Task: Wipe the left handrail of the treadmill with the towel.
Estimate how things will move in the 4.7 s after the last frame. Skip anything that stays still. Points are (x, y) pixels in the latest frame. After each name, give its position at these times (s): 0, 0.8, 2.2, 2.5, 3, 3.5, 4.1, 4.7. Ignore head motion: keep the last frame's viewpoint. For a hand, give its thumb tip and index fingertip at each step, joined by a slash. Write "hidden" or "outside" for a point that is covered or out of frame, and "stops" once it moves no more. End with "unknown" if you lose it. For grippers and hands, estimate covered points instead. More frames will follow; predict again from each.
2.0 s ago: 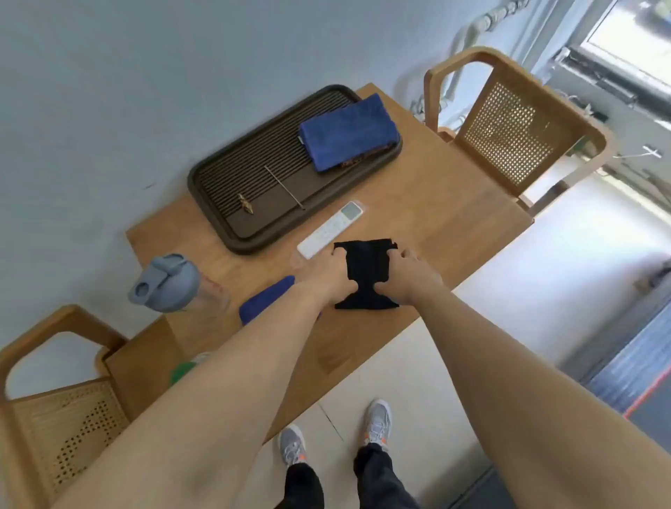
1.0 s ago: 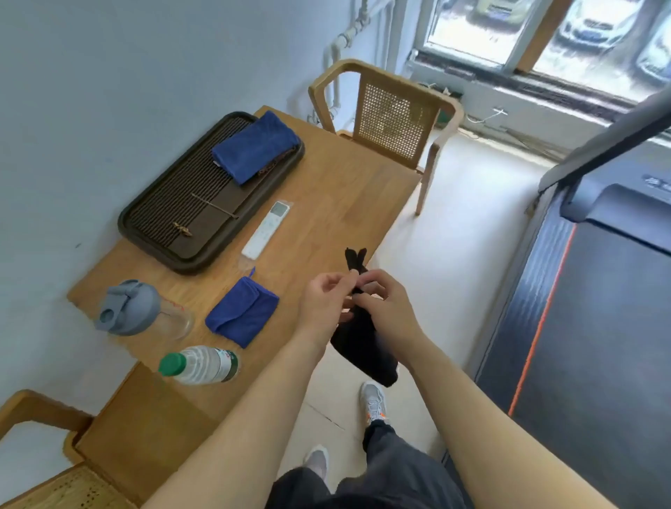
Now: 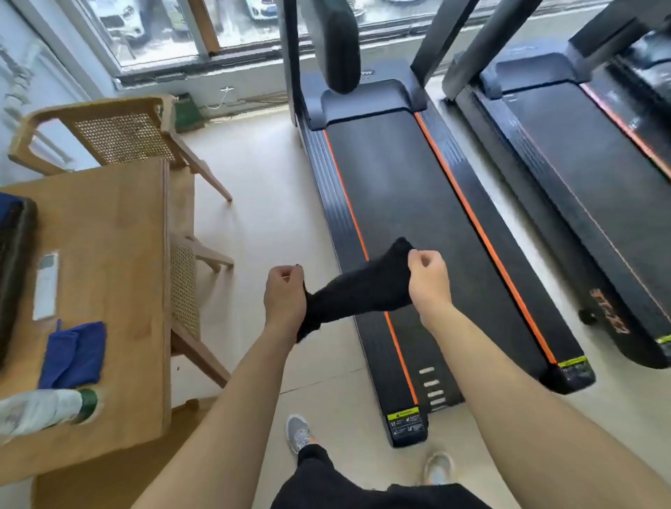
black towel: (359, 291) (593, 213) outside outside (321, 18) outside (333, 31) (325, 13)
left hand: (297, 266)/(298, 269) (546, 160)/(528, 171) outside (290, 33)/(264, 44) outside/(318, 20) outside (313, 0)/(329, 16) outside
right hand: (416, 250)/(412, 255) (655, 145)/(645, 147) outside outside outside/(331, 18) outside/(307, 2) outside/(331, 45) outside/(313, 3)

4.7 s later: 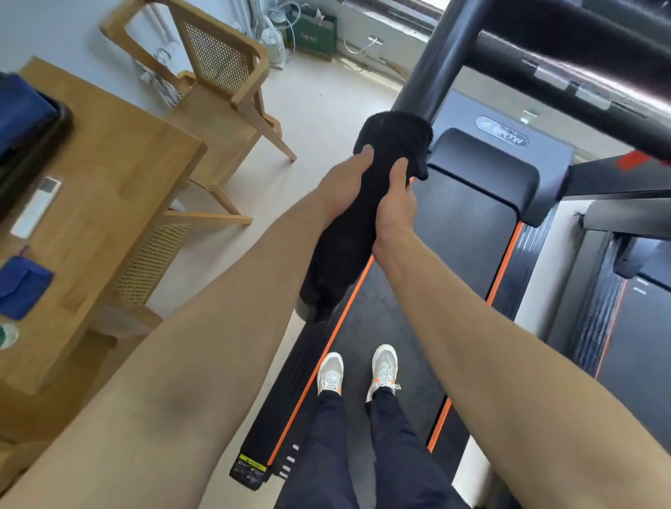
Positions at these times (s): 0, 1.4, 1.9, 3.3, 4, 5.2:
black towel: (364, 210) (329, 254) (336, 245) (323, 274) (339, 262) (412, 113)
left hand: (372, 149)/(387, 171) (302, 272)/(326, 276) (310, 238)/(326, 251) (306, 260)/(330, 274) (323, 240)/(337, 258) (421, 42)/(432, 78)
right hand: (391, 157)/(381, 168) (349, 267)/(368, 250) (316, 281)/(335, 252) (315, 314)/(354, 295) (340, 280)/(349, 269) (454, 53)/(407, 101)

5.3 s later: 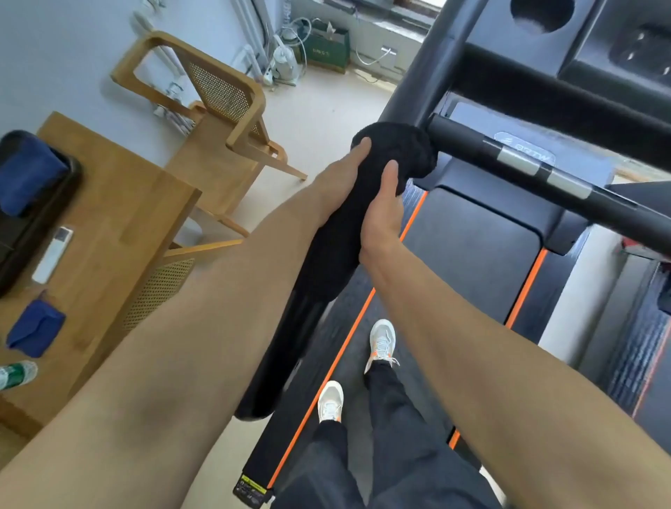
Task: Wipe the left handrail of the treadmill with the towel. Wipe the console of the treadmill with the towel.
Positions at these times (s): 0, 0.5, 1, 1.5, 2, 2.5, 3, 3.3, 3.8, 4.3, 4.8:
black towel: (356, 205) (294, 317) (361, 188) (368, 155) (403, 103) (465, 2) (445, 30) (468, 0) outside outside outside
left hand: (376, 142)/(385, 175) (320, 251)/(326, 261) (399, 109)/(390, 150) (362, 151)/(370, 169) (419, 51)/(430, 78) outside (443, 18)/(447, 45) outside outside outside outside
right hand: (383, 158)/(368, 178) (323, 262)/(329, 263) (399, 124)/(394, 145) (365, 172)/(409, 143) (421, 51)/(459, 12) outside (459, 12)/outside outside outside outside outside

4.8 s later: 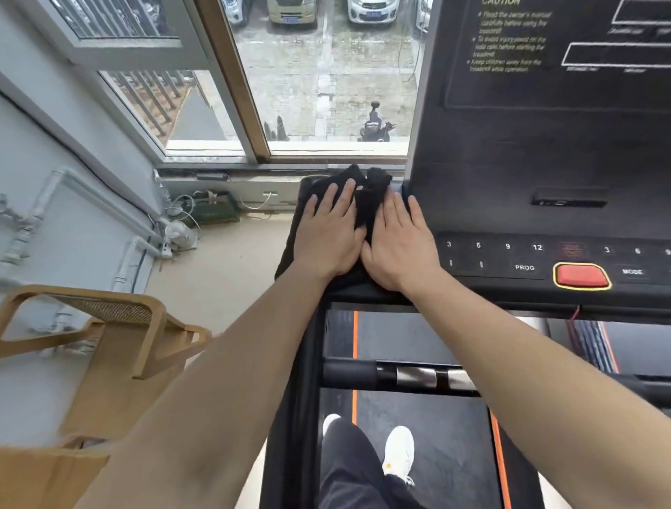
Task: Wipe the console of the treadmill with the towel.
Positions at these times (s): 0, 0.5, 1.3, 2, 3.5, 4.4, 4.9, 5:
black towel: (356, 220) (348, 262) (346, 244) (346, 257) (354, 237) (350, 201) (410, 281) (420, 288)
left hand: (358, 227)/(351, 194) (345, 272)/(341, 242) (347, 256)/(348, 245) (350, 240)/(350, 244) (352, 258)/(343, 230) (374, 206)/(374, 184) (410, 283)/(396, 247) (430, 278)/(408, 277)
right hand: (365, 234)/(382, 196) (362, 279)/(376, 262) (369, 228)/(368, 238) (370, 263)/(348, 247) (366, 275)/(382, 233) (372, 243)/(398, 205) (435, 304)/(427, 269) (450, 301)/(445, 268)

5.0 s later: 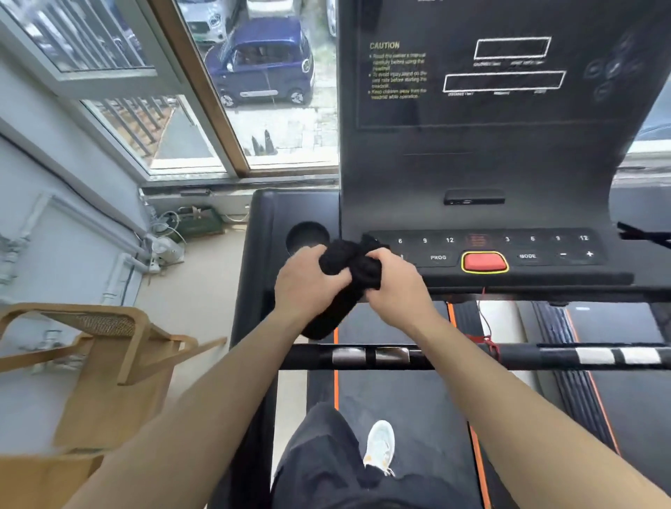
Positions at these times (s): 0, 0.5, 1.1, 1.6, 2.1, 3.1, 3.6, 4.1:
black towel: (344, 278) (398, 229) (388, 208) (394, 232) (393, 241) (525, 201) (462, 213) (570, 214)
left hand: (350, 269)/(334, 269) (354, 201)/(337, 186) (381, 218)/(370, 187) (388, 239)/(382, 209) (389, 269)/(377, 241) (503, 216)/(504, 179) (446, 223)/(433, 195) (564, 230)/(563, 195)
right hand: (369, 288)/(365, 261) (451, 209)/(441, 183) (387, 219)/(390, 188) (396, 241)/(399, 211) (397, 276)/(395, 242) (551, 206)/(533, 174) (485, 207)/(461, 179) (593, 227)/(581, 194)

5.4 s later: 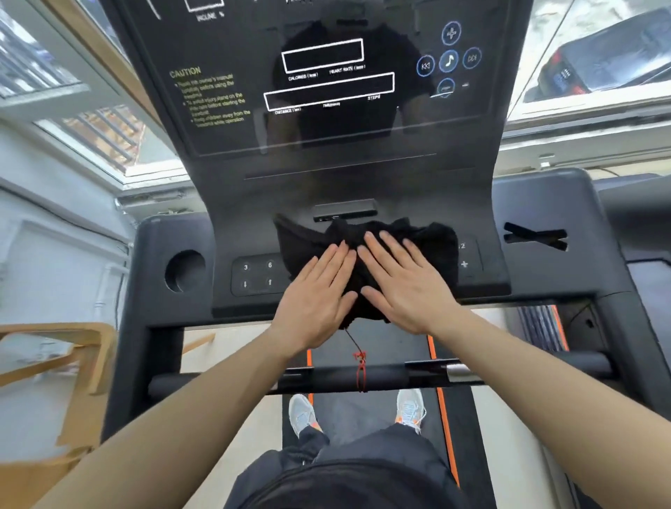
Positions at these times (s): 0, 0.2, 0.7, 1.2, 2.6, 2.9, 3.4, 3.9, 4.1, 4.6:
black towel: (365, 257) (307, 267) (332, 259) (291, 260) (398, 269) (486, 239) (537, 226) (534, 193) (553, 229) (551, 220)
left hand: (351, 291)/(347, 254) (305, 297)/(294, 261) (333, 266)/(321, 237) (274, 263)/(274, 238) (400, 296)/(387, 268) (486, 269)/(478, 233) (549, 244)/(531, 206) (550, 194)/(537, 169) (570, 267)/(559, 229) (572, 240)/(564, 201)
right hand: (365, 286)/(367, 249) (313, 289)/(311, 252) (341, 268)/(337, 234) (306, 274)/(297, 237) (411, 302)/(410, 265) (506, 258)/(510, 224) (562, 239)/(582, 207) (563, 182)/(570, 164) (584, 250)/(603, 218) (578, 222)/(606, 196)

